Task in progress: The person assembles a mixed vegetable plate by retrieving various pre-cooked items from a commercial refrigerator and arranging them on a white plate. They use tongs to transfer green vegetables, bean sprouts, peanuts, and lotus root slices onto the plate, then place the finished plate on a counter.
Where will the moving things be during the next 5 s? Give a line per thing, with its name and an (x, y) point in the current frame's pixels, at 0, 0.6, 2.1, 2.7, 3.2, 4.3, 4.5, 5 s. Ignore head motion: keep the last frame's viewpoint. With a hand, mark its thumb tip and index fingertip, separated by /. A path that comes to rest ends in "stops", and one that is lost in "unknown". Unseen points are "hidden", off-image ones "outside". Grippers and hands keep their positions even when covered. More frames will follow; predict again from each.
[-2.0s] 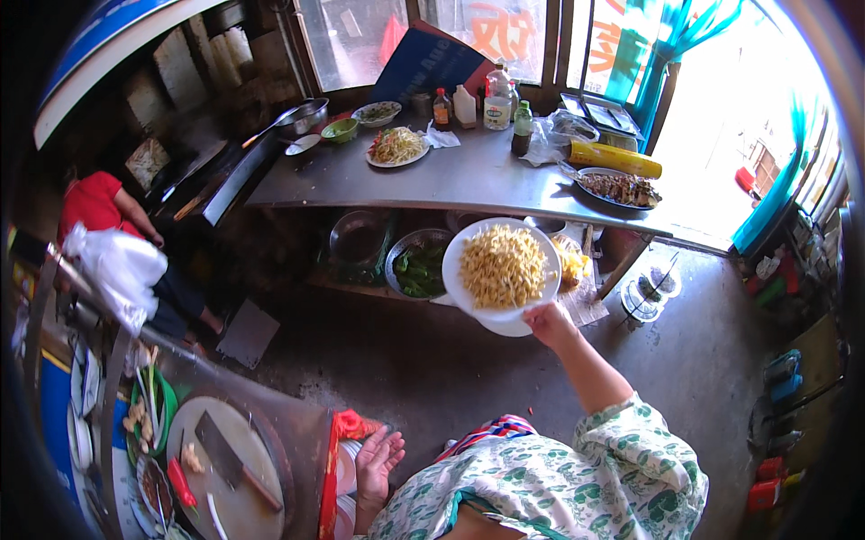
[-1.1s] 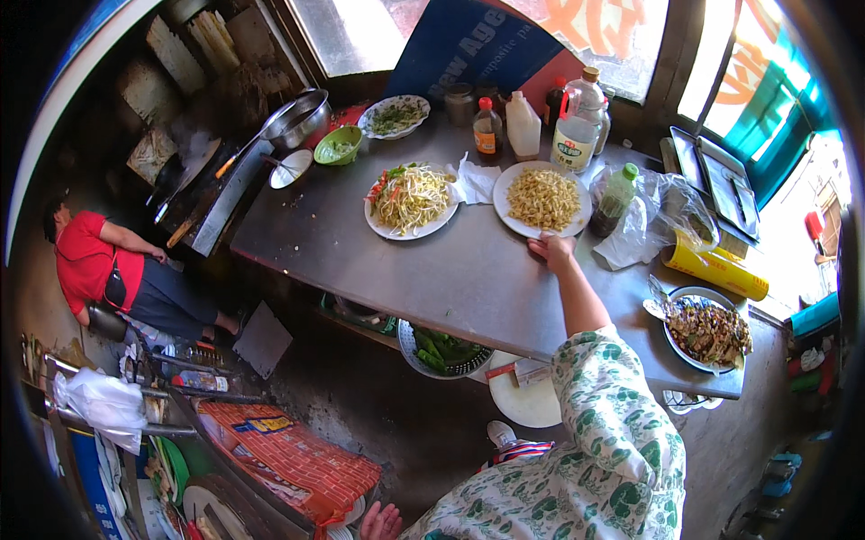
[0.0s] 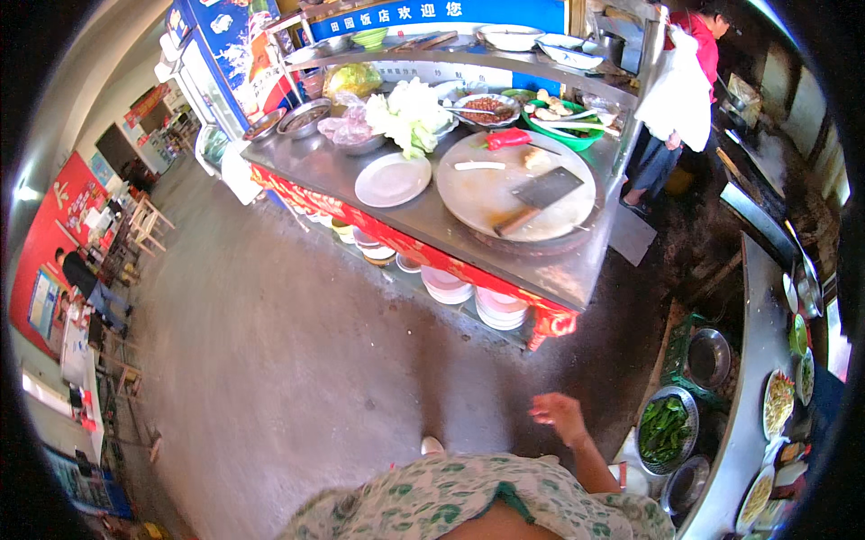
round white plate: hidden hidden hidden hidden hidden (306, 257) (255, 212) (212, 196)
left hand: (429, 469)/(430, 466) (339, 412)/(341, 416) (219, 269)/(219, 272) (305, 176)/(311, 164) (310, 167)/(314, 158) (291, 182)/(295, 166) (238, 205)/(248, 201) (201, 206)/(207, 205)
right hand: (554, 404)/(543, 402) (452, 350)/(461, 352) (292, 280)/(295, 276) (367, 283)/(366, 288) (434, 286)/(431, 287) (300, 274)/(301, 273) (252, 231)/(252, 226) (240, 168)/(243, 171)

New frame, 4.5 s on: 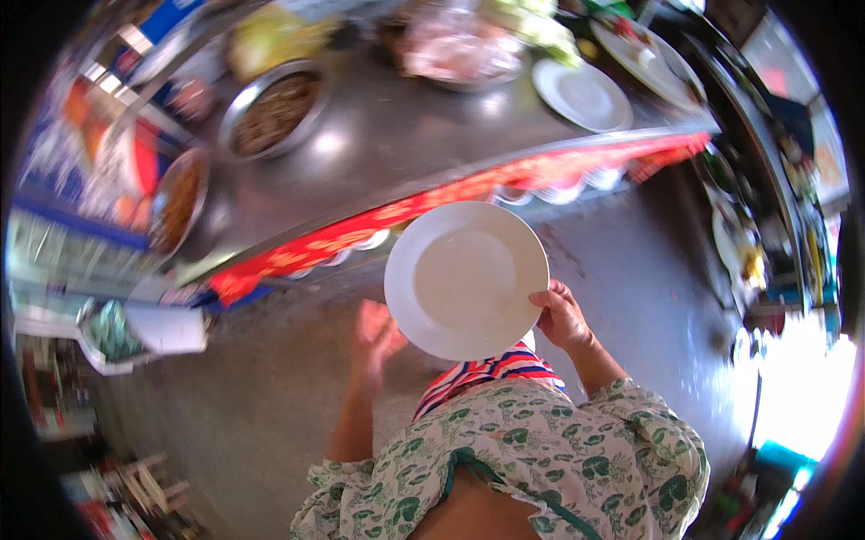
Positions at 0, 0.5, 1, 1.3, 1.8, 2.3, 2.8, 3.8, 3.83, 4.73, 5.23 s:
round white plate: (466, 281) (244, 381) (191, 413) (154, 403) (123, 377) (99, 361) (86, 340) (81, 289) (82, 287) (99, 303) (94, 298)
blue-framed glass refrigerator door: hidden (90, 251) (90, 251) (90, 251) (83, 223) (59, 287) (55, 370) (37, 302) stops
long steel spatula: hidden hidden (45, 231) (45, 231) (45, 231) (45, 231) (45, 231) (40, 222) (42, 218) (51, 212) (50, 211)
left hand: (394, 316)/(381, 296) (257, 417)/(253, 404) (196, 431)/(199, 426) (157, 420)/(160, 414) (124, 397)/(130, 392) (100, 379)/(101, 369) (84, 353)/(86, 339) (76, 313)/(81, 297) (77, 312)/(82, 296) (93, 326)/(98, 314) (90, 322)/(95, 310)
right hand: (536, 296)/(529, 293) (277, 269)/(283, 270) (96, 309)/(79, 297) (84, 302)/(70, 298) (74, 286)/(74, 279) (75, 341)/(71, 335) unknown

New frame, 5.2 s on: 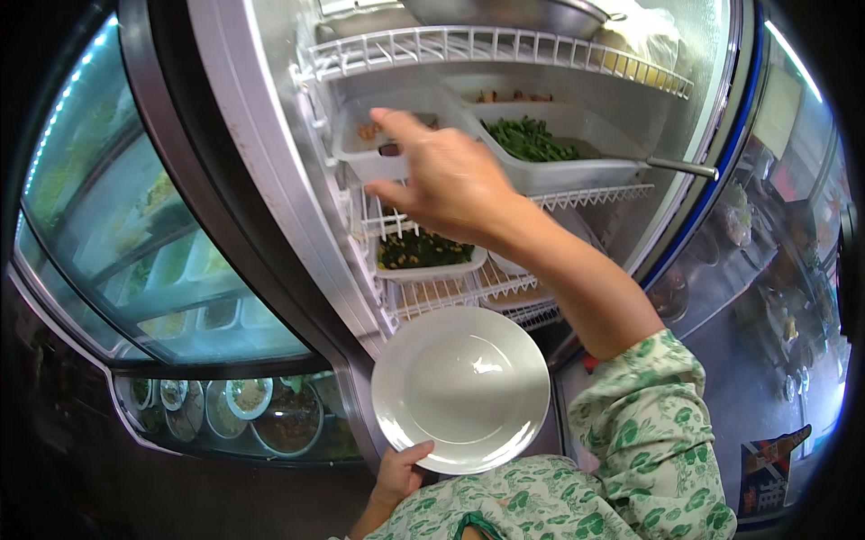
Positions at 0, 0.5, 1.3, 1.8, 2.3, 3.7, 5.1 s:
round white plate: (461, 390) (457, 387) (455, 387) (452, 389) (450, 384) (459, 371) (458, 381)
long steel spatula: (392, 147) (386, 143) (499, 133) (533, 260) (509, 243) (506, 255) (504, 257)
left hand: (430, 444)/(428, 417) (427, 442)/(424, 413) (427, 437)/(428, 409) (418, 440)/(419, 413) (423, 438)/(418, 408) (428, 426)/(425, 398) (428, 437)/(424, 408)
right hand: (391, 181)/(407, 152) (347, 185)/(359, 151) (605, 151)/(584, 137) (594, 294)/(587, 285) (565, 230)/(561, 232) (572, 259)/(565, 254) (565, 284)/(556, 281)

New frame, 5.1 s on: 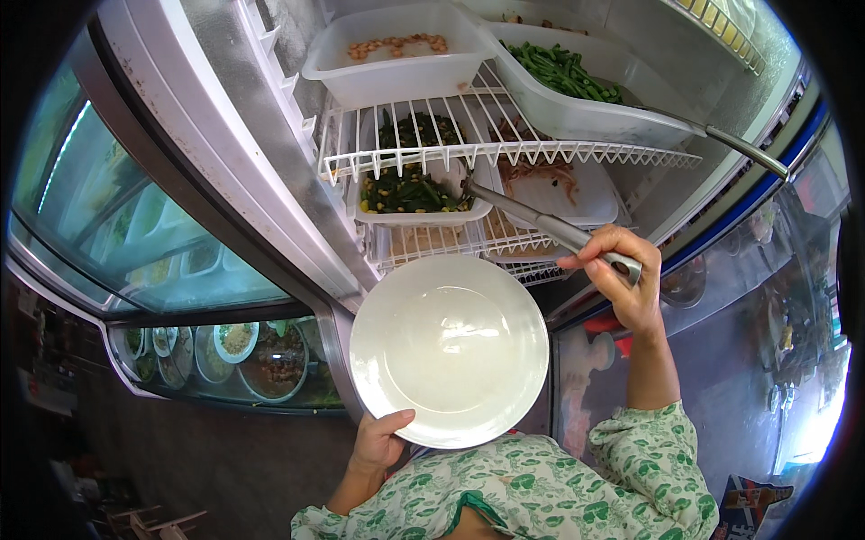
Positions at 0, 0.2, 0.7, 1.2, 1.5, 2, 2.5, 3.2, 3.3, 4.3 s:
round white plate: (449, 351) (446, 355) (446, 354) (449, 350) (450, 338) (448, 332) (442, 353) (442, 357) (446, 355) (445, 340)
long steel spatula: (520, 211) (511, 210) (506, 204) (520, 196) (533, 198) (560, 295) (536, 433) (529, 213) (515, 198) (519, 202)
scoop of green peppers and soybeans: hidden hidden hidden (421, 182) (424, 181) (442, 245) (424, 367) (418, 377) (420, 376) (423, 363)
left hand: (408, 415)/(407, 378) (407, 419)/(407, 381) (405, 419)/(405, 383) (409, 413)/(410, 378) (409, 402)/(407, 361) (405, 379)/(407, 347) (383, 396)/(391, 366) (387, 407)/(391, 371) (388, 408)/(392, 369) (394, 399)/(398, 361)
right hand: (595, 262)/(585, 256) (590, 231)/(584, 230) (592, 222)/(587, 213) (605, 222)/(601, 213) (618, 225)/(614, 219) (671, 346)/(669, 338) (612, 531)/(624, 517) (601, 264)/(599, 253) (572, 249)/(567, 241) (615, 232)/(612, 223)

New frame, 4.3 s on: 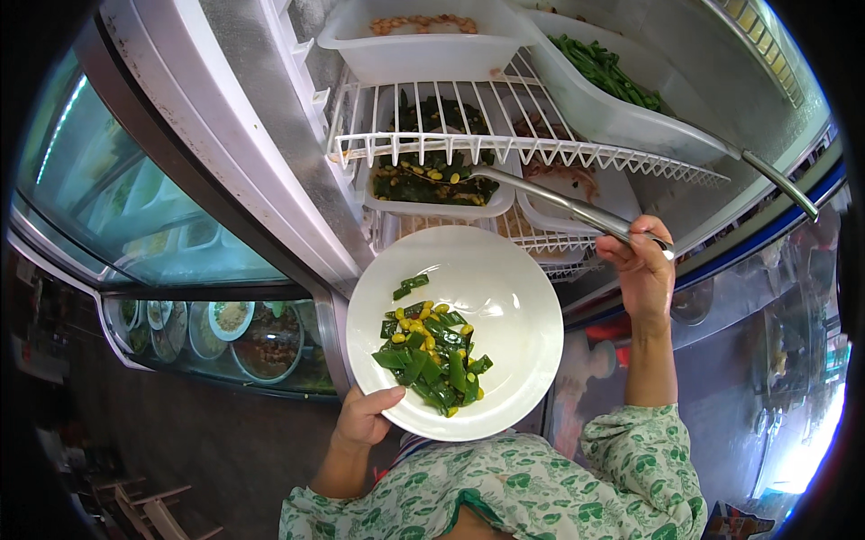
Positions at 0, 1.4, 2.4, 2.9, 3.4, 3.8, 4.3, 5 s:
round white plate: (454, 333) (481, 356) (440, 353) (451, 343) (438, 361) (437, 358) (451, 334) (485, 318)
long steel spatula: (745, 155) (745, 155) (745, 155) (736, 144) (675, 328) (611, 294) (591, 267) (613, 260)
long steel spatula: (547, 196) (632, 388) (627, 205) stops
scoop of green peppers and soybeans: (430, 356) (450, 382) (414, 385) (427, 371) (412, 384) (412, 380) (424, 354) (459, 335)
scoop of green peppers and soybeans: (432, 165) (444, 323) (409, 341) (422, 328) (411, 347) (411, 345) (425, 318) (464, 298)
left hand: (397, 393)/(403, 352) (396, 400)/(412, 354) (386, 412)/(386, 373) (395, 398)/(400, 360) (388, 406)/(396, 376) (389, 403)/(395, 372) (401, 378)/(406, 349) (437, 352)/(441, 326)
right hand: (640, 238)/(637, 228) (688, 513)/(701, 499) (627, 246)/(619, 241) (750, 141)/(738, 134) (756, 368)/(743, 355) (604, 280)/(602, 274) (608, 267)/(598, 264) (630, 261)/(623, 256)

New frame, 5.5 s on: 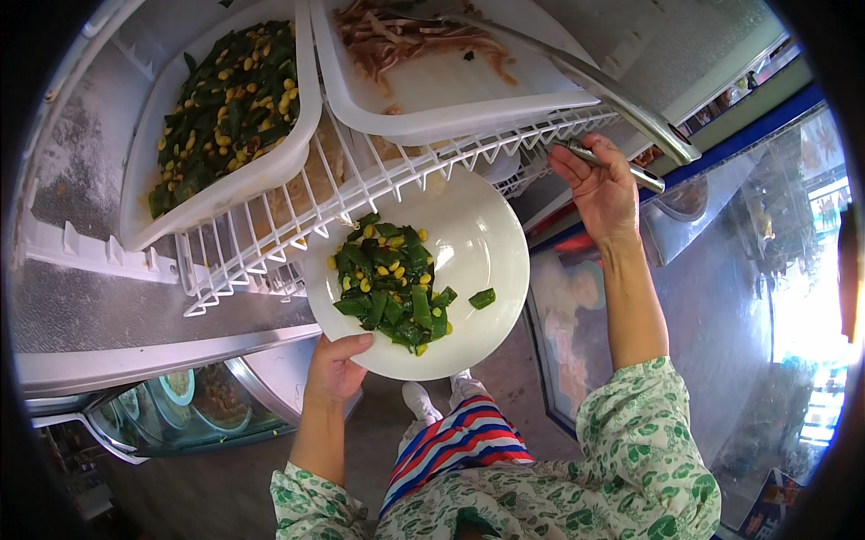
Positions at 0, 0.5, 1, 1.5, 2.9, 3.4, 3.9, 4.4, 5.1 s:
round white plate: (416, 273) (407, 282) (407, 275) (399, 303) (427, 266) (413, 284) (404, 305) (406, 302) (384, 318)
long steel spatula: (578, 150) (562, 159) (537, 202) (531, 263) (523, 227) (474, 289) (435, 326) (441, 302) (498, 200)
scoop of green peppers and soybeans: (392, 301) (383, 311) (382, 303) (375, 337) (403, 291) (388, 311) (379, 332) (379, 332) (355, 355)
scoop of green peppers and soybeans: (380, 254) (371, 264) (370, 257) (342, 303) (380, 251) (363, 273) (353, 295) (353, 296) (331, 327)
clump of pale shredded vegetables: hidden hidden (428, 199) (403, 261) (458, 232) (441, 257) (438, 273) (433, 270) (398, 288)
left hand: (366, 339)/(366, 299) (355, 350)/(355, 309) (351, 336)/(354, 297) (344, 367)/(345, 322) (369, 317)/(372, 274) (358, 341)/(360, 297) (347, 361)/(349, 309) (352, 359)/(352, 309) (329, 380)/(332, 333)
right hand: (600, 146)/(587, 138) (579, 157)/(567, 149) (601, 213)/(589, 211) (613, 319)/(592, 315) (545, 320)/(536, 297) (530, 404)/(515, 390) (509, 444)/(498, 434) (513, 416)/(501, 406) (504, 201)/(470, 183)

